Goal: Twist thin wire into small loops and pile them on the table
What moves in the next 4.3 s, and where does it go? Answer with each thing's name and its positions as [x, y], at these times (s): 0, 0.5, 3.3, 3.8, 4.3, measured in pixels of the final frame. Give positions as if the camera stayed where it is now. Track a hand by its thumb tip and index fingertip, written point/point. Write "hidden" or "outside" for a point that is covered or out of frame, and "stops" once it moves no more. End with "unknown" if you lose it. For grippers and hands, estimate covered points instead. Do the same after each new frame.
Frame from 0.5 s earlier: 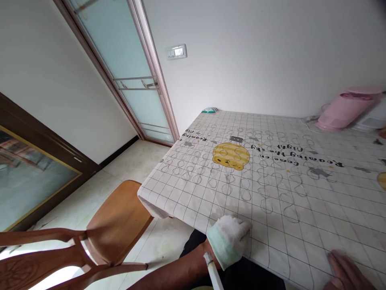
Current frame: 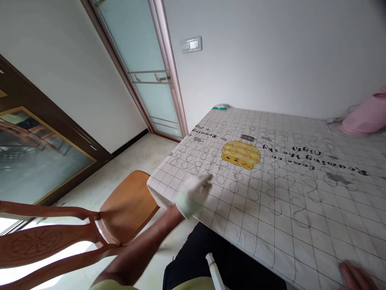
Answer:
pile of thin wire loops: [244, 169] [244, 169] [307, 193] [309, 196] [311, 200]
left hand: [208, 183]/[213, 176] [188, 154]/[187, 146] [315, 150]/[323, 147] unknown

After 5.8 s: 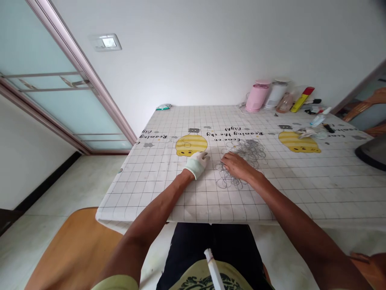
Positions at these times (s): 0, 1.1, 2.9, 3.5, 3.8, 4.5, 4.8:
thin wire loop: hidden [234, 146] [225, 156] [234, 146] [225, 153] [221, 143] [213, 151]
left hand: [207, 156]/[208, 155] [223, 158]/[226, 157] [225, 160]/[229, 166] [221, 154]/[222, 162] [223, 151]/[223, 149] [214, 152]/[213, 159] [212, 151]/[209, 159]
right hand: [226, 164]/[224, 167] [239, 143]/[237, 144] [230, 151]/[233, 153] [239, 144]/[240, 146] [228, 153]/[227, 155] [229, 149]/[225, 141] [216, 149]/[211, 152]

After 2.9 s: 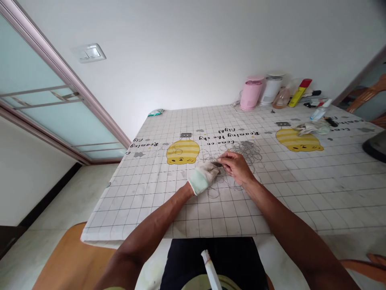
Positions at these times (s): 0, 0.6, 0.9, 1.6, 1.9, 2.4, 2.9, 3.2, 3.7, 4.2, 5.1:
thin wire loop: [215, 164] [223, 153] [214, 161] [206, 153] [200, 160] [201, 155] [201, 155] [200, 155] [199, 156] [200, 154] [201, 153]
left hand: [216, 168]/[221, 173] [211, 162]/[213, 170] [212, 159]/[213, 157] [202, 160]/[201, 168] [200, 160]/[197, 169] [197, 155]/[202, 155] [199, 156]/[203, 158] [199, 157]/[203, 164] [196, 155]/[202, 157] [198, 157]/[204, 160] [200, 156]/[204, 154]
right hand: [219, 159]/[222, 161] [228, 151]/[230, 153] [217, 161]/[216, 163] [216, 158]/[209, 150] [203, 159]/[198, 162] [204, 154]/[202, 157] [204, 154]/[203, 159] [204, 154]/[206, 162] [202, 154]/[199, 149] [205, 154]/[199, 156] [204, 151]/[201, 152]

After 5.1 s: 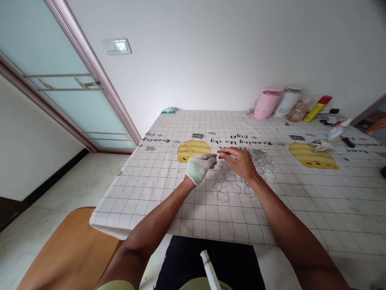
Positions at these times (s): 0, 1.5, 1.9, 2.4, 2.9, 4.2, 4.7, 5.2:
thin wire loop: [217, 155] [218, 152] [217, 159] [222, 162] [223, 165] [221, 168] [225, 165] [220, 165]
left hand: [214, 157]/[218, 156] [229, 164]/[229, 168] [229, 169]/[229, 172] [218, 164]/[217, 167] [215, 164]/[214, 167] [214, 157]/[216, 157] [223, 165]/[223, 168] [217, 159]/[218, 162]
right hand: [221, 153]/[217, 154] [226, 152]/[223, 152] [223, 159]/[221, 159] [229, 161]/[228, 163] [230, 165]/[228, 166] [225, 173]/[225, 174] [229, 166]/[229, 168] [223, 169]/[222, 170]

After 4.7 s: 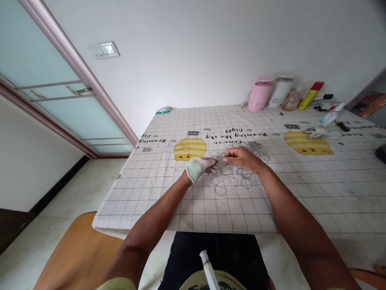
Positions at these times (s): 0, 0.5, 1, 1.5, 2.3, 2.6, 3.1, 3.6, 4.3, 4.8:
thin wire loop: [220, 160] [214, 160] [211, 163] [212, 162] [216, 153] [217, 153] [211, 158] [208, 158] [213, 159] [213, 159]
left hand: [218, 159]/[218, 163] [211, 155]/[213, 157] [212, 156]/[211, 162] [214, 158]/[212, 163] [214, 161]/[215, 166] [213, 158]/[215, 162] [206, 149]/[209, 151] [205, 153]/[209, 153] [211, 157]/[213, 160] [212, 160]/[214, 164]
right hand: [224, 160]/[224, 162] [217, 163]/[216, 165] [214, 166]/[215, 170] [216, 164]/[215, 170] [223, 153]/[219, 154] [224, 153]/[219, 153] [217, 159]/[212, 160] [212, 162]/[211, 159] [215, 157]/[216, 158] [215, 158]/[213, 159]

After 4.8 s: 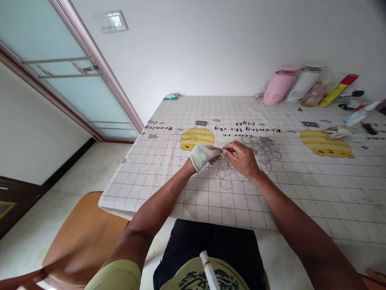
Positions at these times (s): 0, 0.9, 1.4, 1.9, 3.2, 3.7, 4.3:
thin wire loop: [222, 151] [220, 149] [221, 152] [219, 149] [214, 152] [214, 155] [222, 147]
left hand: [221, 152]/[223, 156] [216, 145]/[217, 149] [219, 151]/[222, 155] [213, 142]/[215, 146] [207, 139]/[209, 144] [207, 139]/[208, 142] [218, 142]/[219, 149]
right hand: [225, 150]/[223, 151] [228, 146]/[224, 150] [224, 151]/[221, 151] [229, 146]/[223, 149] [223, 152]/[218, 156] [220, 155]/[216, 159] [231, 142]/[227, 145]

